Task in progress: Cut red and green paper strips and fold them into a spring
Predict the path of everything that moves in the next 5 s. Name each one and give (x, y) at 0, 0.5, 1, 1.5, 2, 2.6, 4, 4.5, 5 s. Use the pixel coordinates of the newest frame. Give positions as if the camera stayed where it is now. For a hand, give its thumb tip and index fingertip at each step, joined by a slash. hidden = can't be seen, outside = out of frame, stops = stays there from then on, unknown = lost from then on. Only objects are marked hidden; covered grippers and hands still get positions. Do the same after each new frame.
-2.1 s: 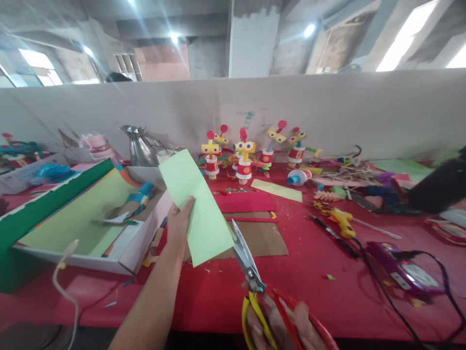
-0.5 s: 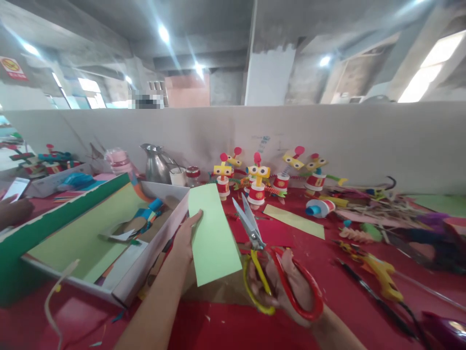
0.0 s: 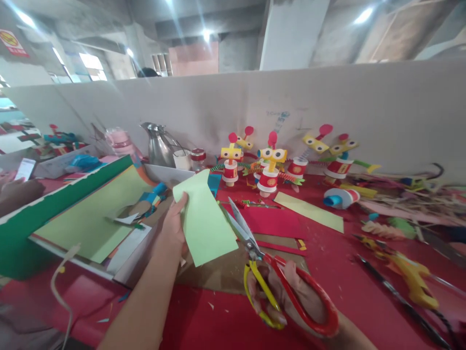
scissors with red and yellow handles: (260, 259) (261, 260) (265, 261) (285, 262) (277, 264) (296, 260) hidden hidden (282, 255)
light green paper sheet: (204, 218) (201, 208) (193, 203) (194, 208) (209, 213) (235, 231) (234, 242) (232, 245) (230, 246)
left hand: (188, 194)/(189, 189) (190, 196)/(189, 191) (181, 192)/(181, 188) (179, 193)/(186, 191) (198, 199)/(201, 194) (224, 216)/(224, 204) (223, 213)/(225, 208) (227, 214)/(225, 211) (222, 212)/(220, 208)
right hand: (288, 258)/(246, 267) (287, 265)/(250, 260) (293, 268)/(251, 261) (317, 277)/(287, 272) (308, 264)/(268, 288) (323, 247)/(286, 277) unknown

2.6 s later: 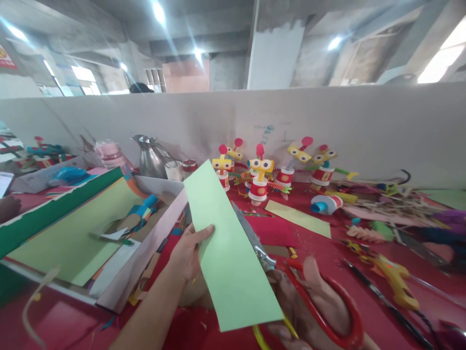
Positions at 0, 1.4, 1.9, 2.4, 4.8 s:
scissors with red and yellow handles: (282, 270) hidden hidden (270, 265) (272, 267)
light green paper sheet: (226, 243) (224, 254) (223, 258) (221, 259) (236, 270)
left hand: (215, 228)/(215, 215) (214, 225)/(216, 219) (217, 226)/(216, 223) (213, 224)/(211, 220) (225, 240)/(226, 233)

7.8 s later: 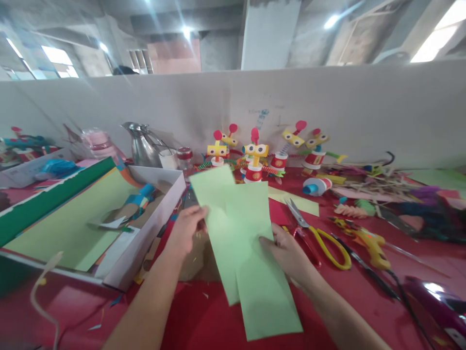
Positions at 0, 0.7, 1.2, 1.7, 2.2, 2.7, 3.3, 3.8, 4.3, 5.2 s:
light green paper sheet: (261, 258) (251, 273) (245, 280) (245, 280) (246, 280) (253, 280) (244, 280) (245, 290) (248, 307) (251, 301)
light green paper sheet: (217, 216) (156, 191) (163, 194) (142, 162) (125, 218) (123, 221) stops
left hand: (194, 201)/(193, 209) (165, 197)/(145, 188) (185, 209)/(185, 195) (175, 204)/(153, 180) (186, 203)/(186, 193) (236, 239)/(241, 241) (218, 315)/(230, 308) (214, 326)/(231, 326) (236, 348)/(253, 335) (199, 303)/(193, 299)
right hand: (258, 237)/(253, 227) (252, 254)/(243, 244) (249, 263)/(241, 258) (249, 262)/(239, 256) (249, 263)/(241, 255) (258, 270)/(248, 261) (283, 321)/(264, 306) (290, 330)/(273, 321) outside (326, 323)/(328, 330)

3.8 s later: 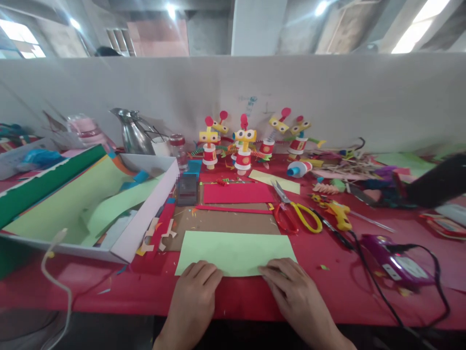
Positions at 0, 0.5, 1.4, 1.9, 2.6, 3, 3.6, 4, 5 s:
light green paper sheet: (236, 252) (238, 264) (241, 259) (240, 252) (240, 253) (237, 253) (239, 255) (240, 255) (251, 240)
left hand: (211, 279)/(224, 279) (229, 292)/(242, 283) (197, 264)/(192, 263) (200, 243)/(194, 241) (197, 247)/(203, 245) (221, 275)/(220, 248) (228, 285)/(232, 255) (199, 286)/(195, 252) (216, 255)/(215, 251)
right hand: (271, 276)/(258, 272) (281, 293)/(270, 291) (298, 267)/(300, 273) (287, 246)/(292, 250) (283, 248)/(285, 251) (284, 254)/(279, 248) (254, 287)/(244, 256) (289, 290)/(288, 256) (304, 264)/(311, 245)

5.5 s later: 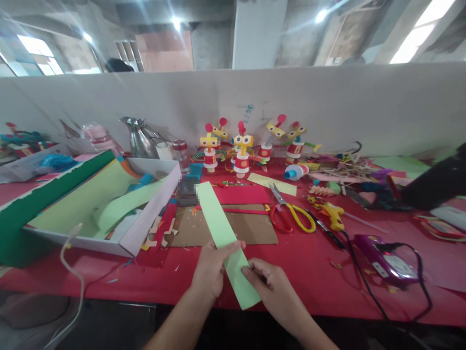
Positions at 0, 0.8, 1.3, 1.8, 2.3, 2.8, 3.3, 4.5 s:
scissors with red and yellow handles: (287, 208) (287, 208) (287, 208) (286, 207) (271, 245) (242, 266) (240, 251) (240, 237)
light green paper sheet: (224, 241) (237, 224) (210, 179) (193, 173) (196, 186) (195, 186) (202, 183) (213, 188)
left hand: (242, 242)/(239, 240) (244, 220)/(242, 214) (227, 196)/(223, 189) (209, 189)/(204, 185) (203, 190)/(197, 185) (201, 190)/(196, 185) (207, 189)/(201, 183) (216, 192)/(207, 182)
right hand: (242, 266)/(251, 283) (260, 256)/(268, 272) (277, 223)/(274, 225) (296, 222)/(296, 210) (269, 263)/(260, 262) (262, 264)/(233, 276) (257, 247)/(227, 253) (259, 230)/(232, 242)

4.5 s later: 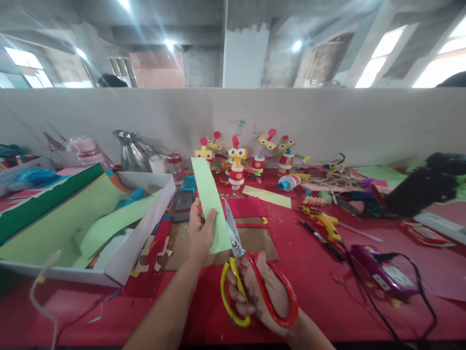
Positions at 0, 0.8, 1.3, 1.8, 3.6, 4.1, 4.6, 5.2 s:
scissors with red and yellow handles: (242, 258) (238, 220) (239, 220) (241, 220) hidden (240, 228) stops
light green paper sheet: (211, 203) (194, 184) (209, 199) (212, 202) (219, 216) (218, 222) (220, 224) (217, 227)
left hand: (215, 208)/(204, 197) (200, 187)/(200, 186) (210, 196)/(212, 196) (214, 199)/(215, 197) (216, 201)/(216, 199) (213, 200)/(215, 201) (213, 202)/(214, 200) (208, 198)/(210, 197)
right hand: (262, 249)/(233, 264) (250, 220)/(234, 242) (251, 221)/(230, 240) (255, 220)/(231, 230) unknown

